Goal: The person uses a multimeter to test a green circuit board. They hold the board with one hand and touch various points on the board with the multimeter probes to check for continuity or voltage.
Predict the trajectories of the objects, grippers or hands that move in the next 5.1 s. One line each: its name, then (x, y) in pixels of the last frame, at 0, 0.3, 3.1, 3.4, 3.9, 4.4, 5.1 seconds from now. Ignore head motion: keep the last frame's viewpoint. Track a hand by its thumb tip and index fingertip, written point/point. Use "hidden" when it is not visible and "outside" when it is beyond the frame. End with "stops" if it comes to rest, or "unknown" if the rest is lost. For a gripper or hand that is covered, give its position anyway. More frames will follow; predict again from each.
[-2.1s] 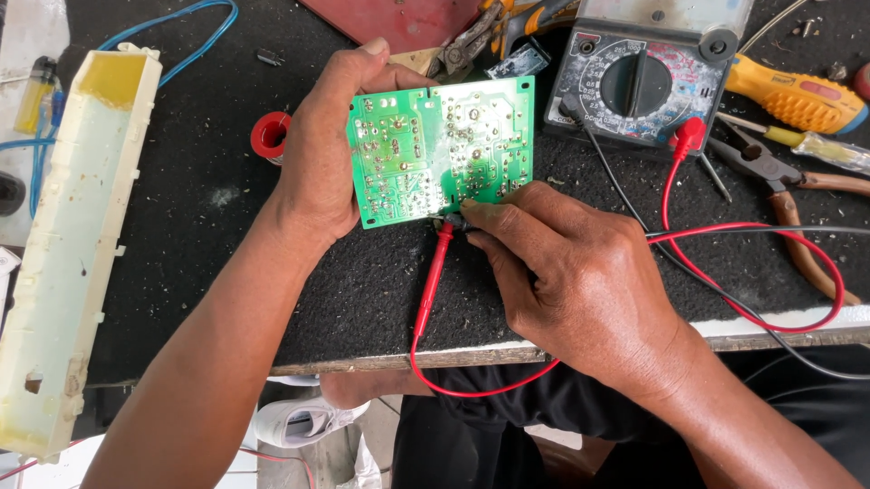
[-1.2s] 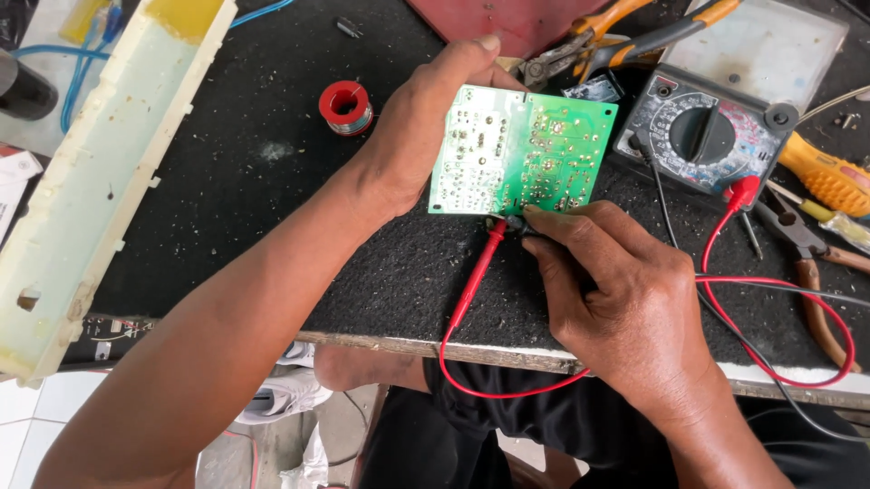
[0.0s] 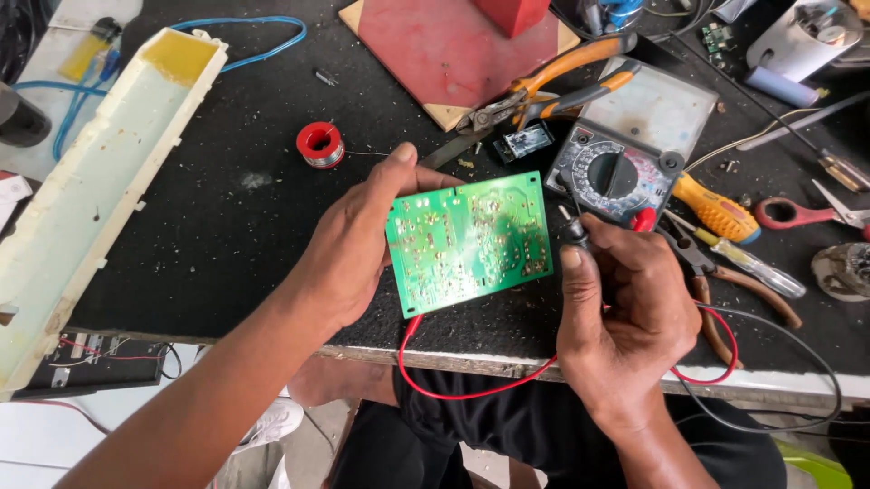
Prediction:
green circuit board: (469, 243) (501, 262) (503, 241) stops
red multimeter probe: (412, 326) (412, 326) outside (364, 483) (315, 461) (274, 443) (620, 449)
black multimeter probe: (579, 236) (619, 249) hidden hidden hidden outside (667, 389)
left hand: (405, 150)/(462, 192) (417, 205)/(487, 228) outside/(391, 483) (356, 392)/(369, 381) (191, 382)/(218, 360) outside/(272, 472) (496, 420)/(492, 346)
right hand: (578, 248)/(591, 227) (593, 248)/(619, 239) outside outside unknown

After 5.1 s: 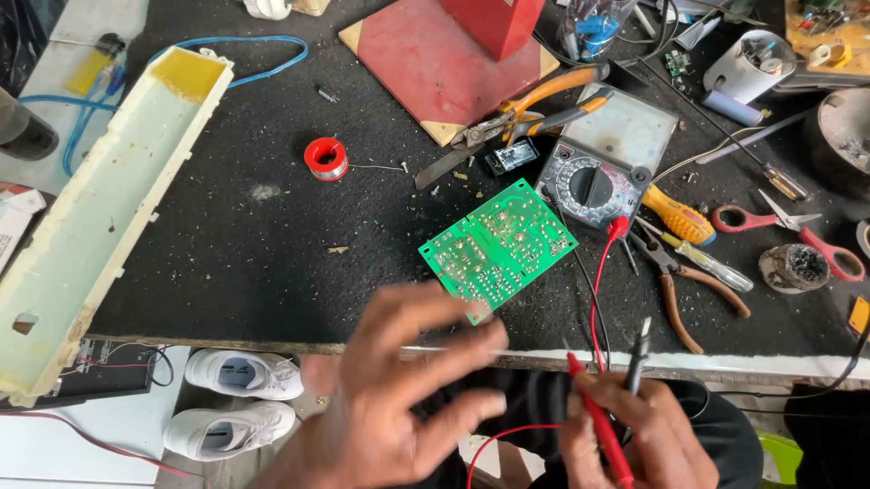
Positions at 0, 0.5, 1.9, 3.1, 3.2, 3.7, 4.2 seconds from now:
green circuit board: (498, 250) (520, 262) (527, 266) stops
red multimeter probe: (598, 418) (648, 340) outside (595, 384) (585, 380) (569, 375) (561, 374)
black multimeter probe: (635, 369) (686, 300) (489, 399) (522, 280) (519, 281) (517, 287) (511, 285)
left hand: (498, 398)/(495, 337) (518, 301)/(521, 220) (494, 454)/(527, 429) (540, 288)/(550, 282) (537, 288)/(544, 283) (540, 295)/(542, 290) (531, 295)/(539, 283)
right hand: (574, 394)/(580, 382) (636, 326)/(638, 322) (504, 464)/(505, 464) (578, 360)/(574, 352) (568, 357)/(564, 350) (554, 350)/(554, 342) (548, 350)/(545, 342)

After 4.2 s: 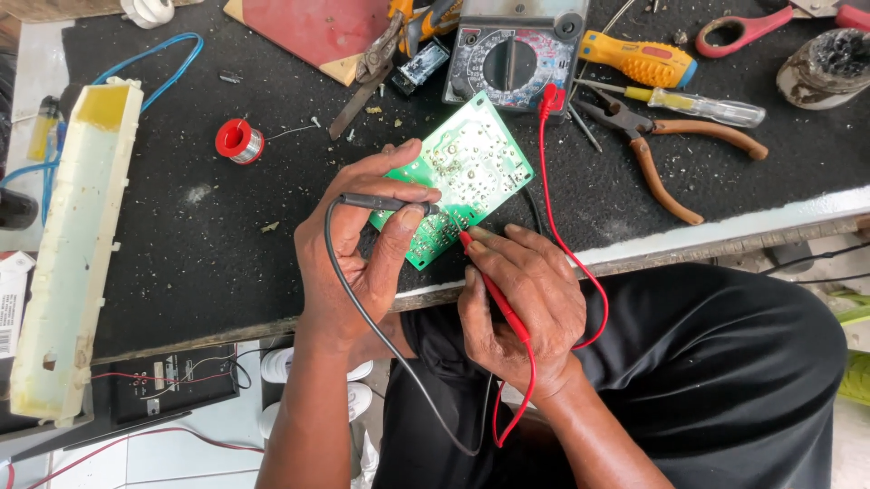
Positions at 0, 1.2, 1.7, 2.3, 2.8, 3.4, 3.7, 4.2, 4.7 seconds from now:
left hand: (406, 208)/(429, 193) (414, 212)/(428, 200) (416, 211)/(431, 205) (416, 209)/(429, 207) (415, 209)/(428, 207) (415, 209)/(429, 207) (416, 210)/(431, 205) (416, 211)/(429, 214) (417, 210)/(431, 205)

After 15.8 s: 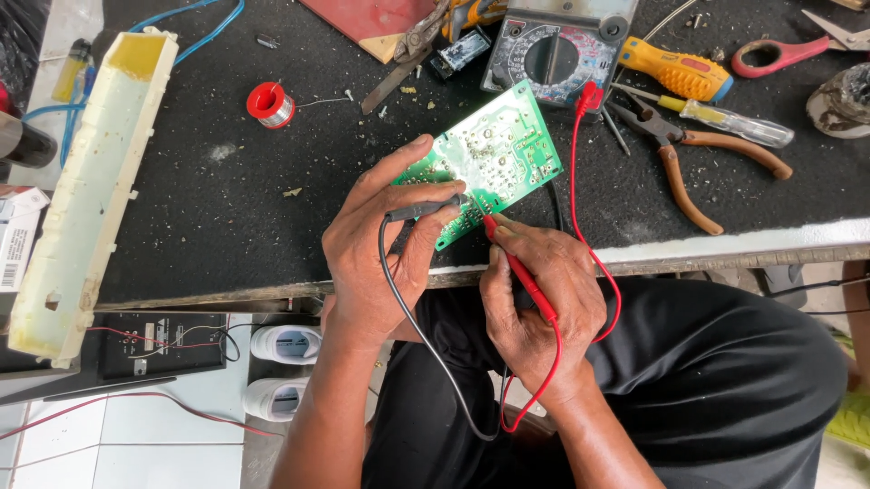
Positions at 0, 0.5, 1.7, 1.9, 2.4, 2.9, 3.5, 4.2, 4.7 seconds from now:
black multimeter probe: (423, 208) (439, 200) stops

